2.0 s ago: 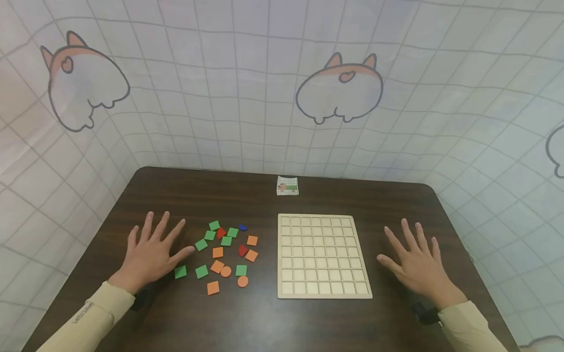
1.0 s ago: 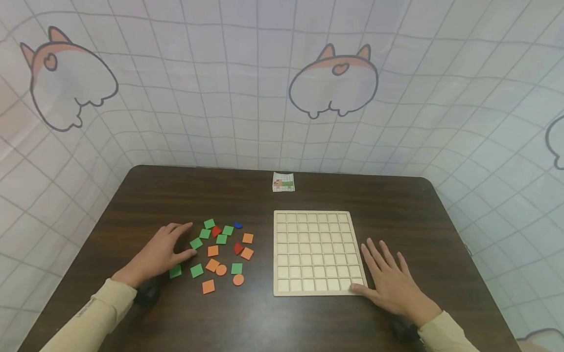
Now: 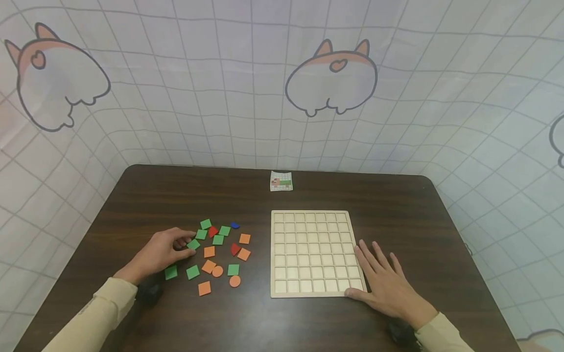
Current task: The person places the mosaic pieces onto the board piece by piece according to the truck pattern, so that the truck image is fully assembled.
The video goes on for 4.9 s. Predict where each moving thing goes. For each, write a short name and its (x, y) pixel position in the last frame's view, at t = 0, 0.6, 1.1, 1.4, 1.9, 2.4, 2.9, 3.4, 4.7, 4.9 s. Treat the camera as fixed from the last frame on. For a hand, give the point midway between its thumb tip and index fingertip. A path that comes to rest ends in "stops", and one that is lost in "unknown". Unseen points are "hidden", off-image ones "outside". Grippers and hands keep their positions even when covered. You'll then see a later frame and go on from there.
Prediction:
green square mosaic tile: (193, 244) (189, 245) (192, 240) (199, 236) (212, 237) (236, 228) (259, 233) (282, 235) (325, 242) (329, 241)
left hand: (199, 242) (195, 241) (198, 237) (203, 234) (218, 235) (240, 227) (262, 231) (283, 234) (328, 239) (330, 238)

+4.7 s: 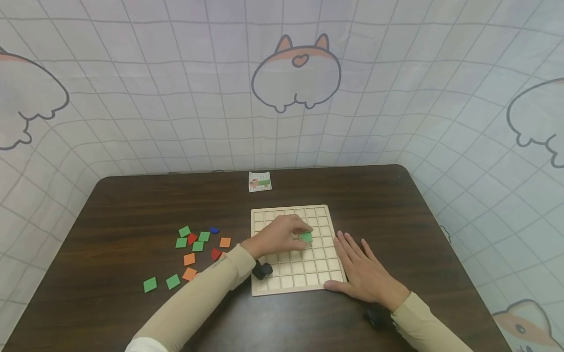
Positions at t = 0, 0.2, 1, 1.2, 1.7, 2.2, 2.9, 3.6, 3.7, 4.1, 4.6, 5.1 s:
green square mosaic tile: (306, 238) (309, 236) (321, 236) (323, 237) (326, 239) stops
left hand: (308, 234) (310, 234) (321, 233) (323, 234) (326, 236) (328, 236) (328, 236) (322, 236) (320, 235) (312, 234) (301, 232) (285, 228)

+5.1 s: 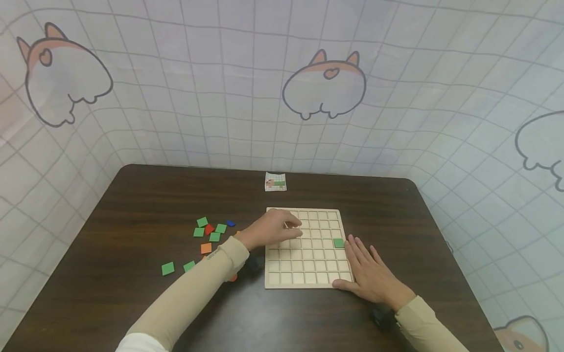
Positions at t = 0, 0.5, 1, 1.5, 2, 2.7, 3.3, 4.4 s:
left hand: (300, 227) (282, 223) (264, 222) (240, 216) (222, 212) (210, 215) stops

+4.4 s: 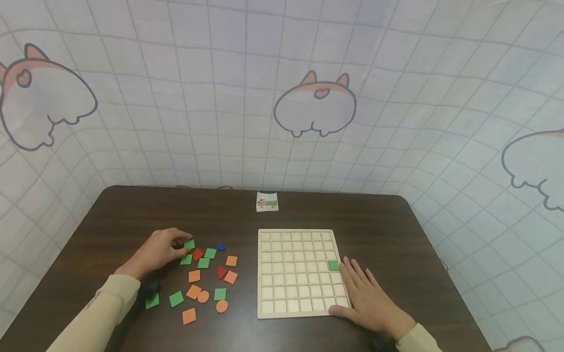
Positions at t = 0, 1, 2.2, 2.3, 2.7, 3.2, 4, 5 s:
green square mosaic tile: (189, 244) (190, 244) (219, 244) (223, 245) (238, 245) (258, 246) (292, 254) (322, 267)
left hand: (195, 242) (196, 242) (224, 241) (226, 241) (242, 241) (261, 243) (294, 251) (322, 263)

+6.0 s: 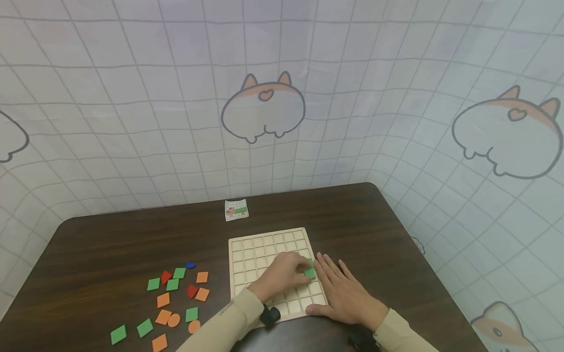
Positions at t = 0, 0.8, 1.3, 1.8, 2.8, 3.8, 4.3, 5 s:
left hand: (310, 269) (313, 269) (312, 270) (306, 269) (276, 263) (219, 251) (195, 255) (166, 267)

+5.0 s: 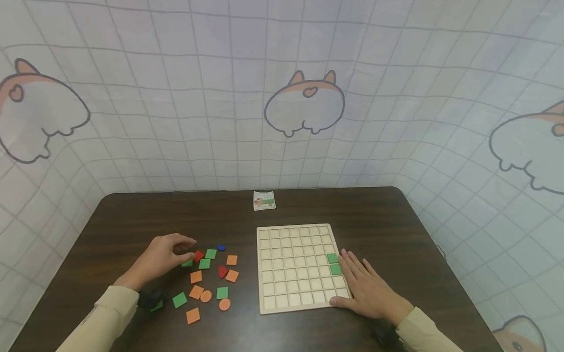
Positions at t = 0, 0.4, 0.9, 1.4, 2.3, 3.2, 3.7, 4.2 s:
green square mosaic tile: (187, 263) (187, 263) (187, 261) (186, 260) (190, 254) (210, 249) (223, 248) (242, 249)
left hand: (199, 247) (195, 257) (193, 258) (193, 258) (195, 252) (214, 248) (228, 246) (246, 248)

